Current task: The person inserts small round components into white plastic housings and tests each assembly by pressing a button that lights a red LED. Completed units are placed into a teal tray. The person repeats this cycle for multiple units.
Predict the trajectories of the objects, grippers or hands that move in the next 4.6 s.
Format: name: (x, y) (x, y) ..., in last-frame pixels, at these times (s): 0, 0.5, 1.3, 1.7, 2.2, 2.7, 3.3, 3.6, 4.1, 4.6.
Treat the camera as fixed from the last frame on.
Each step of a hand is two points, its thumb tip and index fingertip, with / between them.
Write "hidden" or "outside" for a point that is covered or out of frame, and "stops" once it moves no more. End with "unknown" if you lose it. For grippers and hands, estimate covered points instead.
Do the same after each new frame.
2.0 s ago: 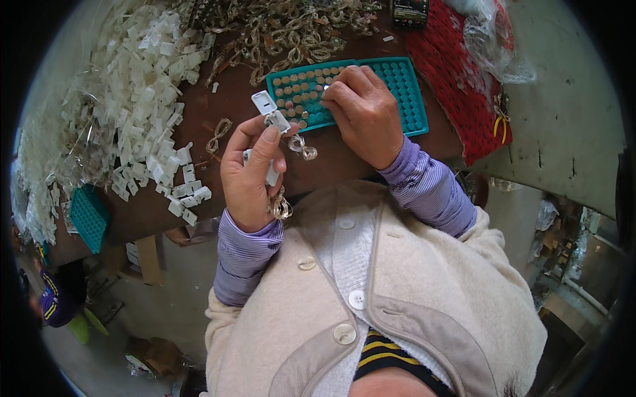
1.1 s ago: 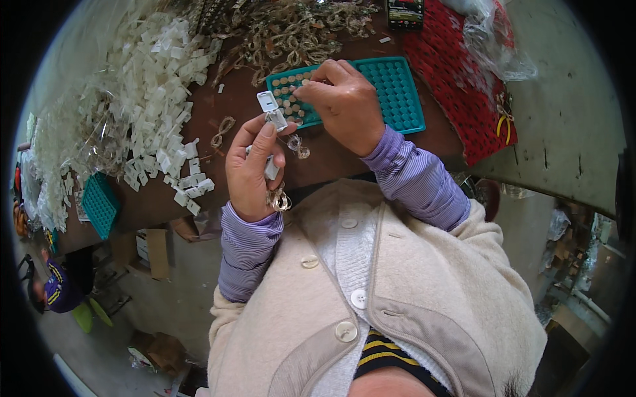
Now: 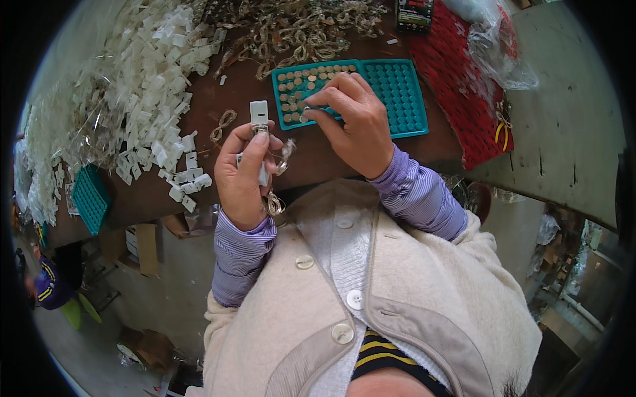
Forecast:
white battery housing with LED wire: (259, 121) (287, 115) (329, 126) (332, 134) (392, 120) (405, 107) (427, 125) (404, 131) (370, 142) (251, 173)
white battery housing with LED wire: (254, 169) (268, 155) (297, 158) (296, 163) (356, 148) (380, 133) (398, 146) (364, 141) (334, 162) (240, 201)
left hand: (263, 135)/(270, 125) (295, 132)/(292, 120) (335, 146)/(329, 130) (325, 147)/(329, 134) (384, 126)/(381, 120) (404, 106)/(407, 101) (425, 120)/(428, 116) (393, 127)/(395, 122) (360, 136)/(366, 134) (242, 169)/(248, 170)
right hand: (312, 113)/(318, 106) (323, 105)/(318, 95) (344, 137)/(340, 128) (351, 131)/(354, 120) (400, 142)/(419, 143) (470, 96)/(474, 91) (453, 120)/(457, 113) (416, 133)/(425, 130) (383, 140)/(388, 139) (260, 165)/(257, 163)

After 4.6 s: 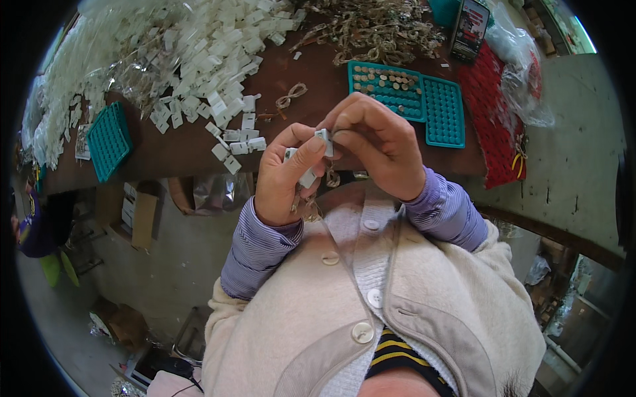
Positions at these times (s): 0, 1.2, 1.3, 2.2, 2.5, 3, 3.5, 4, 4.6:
white battery housing with LED wire: (301, 169) (321, 168) (289, 177) (339, 139) (347, 139) (333, 136) (355, 155) (358, 145) (295, 122)
white hinged battery housing: hidden hidden hidden (374, 112) (380, 119) (368, 122) (388, 133) (393, 127) (328, 94)
coiled LED wire bundle: (291, 96) (356, 144) (353, 144) (395, 152) (396, 165) hidden hidden hidden (343, 139)
left hand: (314, 137)/(317, 141) (350, 154)/(346, 134) (314, 158)/(309, 134) (380, 133)/(367, 111) (382, 139)/(374, 121) (373, 147)/(362, 130) (387, 152)/(381, 137) (388, 142)/(382, 139) (322, 105)/(326, 97)
right hand: (336, 136)/(337, 132) (372, 148)/(376, 147) (366, 148)/(367, 147) (413, 136)/(415, 138) (410, 142)/(412, 143) (393, 146)/(395, 149) (405, 157)/(412, 154) (402, 151)/(412, 148) (398, 111)/(399, 104)

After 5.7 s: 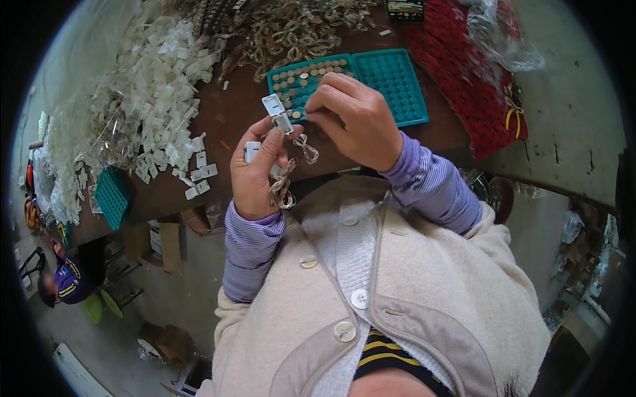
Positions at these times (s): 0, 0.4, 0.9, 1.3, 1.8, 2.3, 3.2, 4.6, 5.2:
white battery housing with LED wire: (274, 171) (267, 172) (259, 173) hidden hidden hidden (372, 136) (380, 146) (363, 156)
white battery housing with LED wire: (253, 153) (291, 155) (237, 160) (279, 158) (290, 155) (291, 148) (363, 107) (376, 118) (355, 124)
white hinged battery housing: (278, 114) (325, 120) (258, 126) (311, 123) (325, 125) (329, 129) (395, 104) (409, 114) (394, 127)
coiled LED wire bundle: (307, 149) (337, 162) (275, 168) (319, 171) (323, 168) (353, 155) (407, 134) (420, 143) (385, 164)
left hand: (276, 131)/(279, 116) (327, 146)/(318, 123) (257, 141)/(263, 128) (312, 145)/(310, 129) (321, 138)/(327, 129) (322, 136)/(323, 127) (389, 100)/(392, 96) (407, 112)/(411, 107) (386, 123)/(385, 127)
right hand: (314, 115)/(315, 109) (334, 136)/(336, 127) (300, 115)/(302, 109) (318, 131)/(326, 121) (343, 122)/(343, 106) (344, 144)/(358, 132) (470, 89)/(473, 91) (458, 115)/(464, 117) (405, 130)/(412, 125)

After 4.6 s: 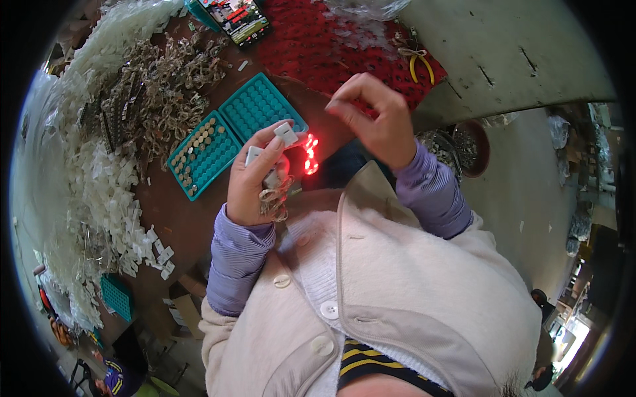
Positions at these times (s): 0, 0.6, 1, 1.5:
white battery housing with LED wire: (271, 180) (250, 201) hidden hidden
white battery housing with LED wire: (255, 157) (230, 178) hidden hidden
white hinged battery housing: (285, 134) (261, 163) (198, 182) (198, 177)
coiled LED wire bundle: (310, 155) (272, 199) (209, 202) (226, 200)
left hand: (277, 137)/(289, 125) (251, 164)/(259, 165) (184, 177)/(200, 173) (201, 170)/(211, 169)
right hand: (334, 106)/(343, 103) (272, 160)/(273, 152) (218, 126)/(219, 119) (250, 68)/(251, 60)

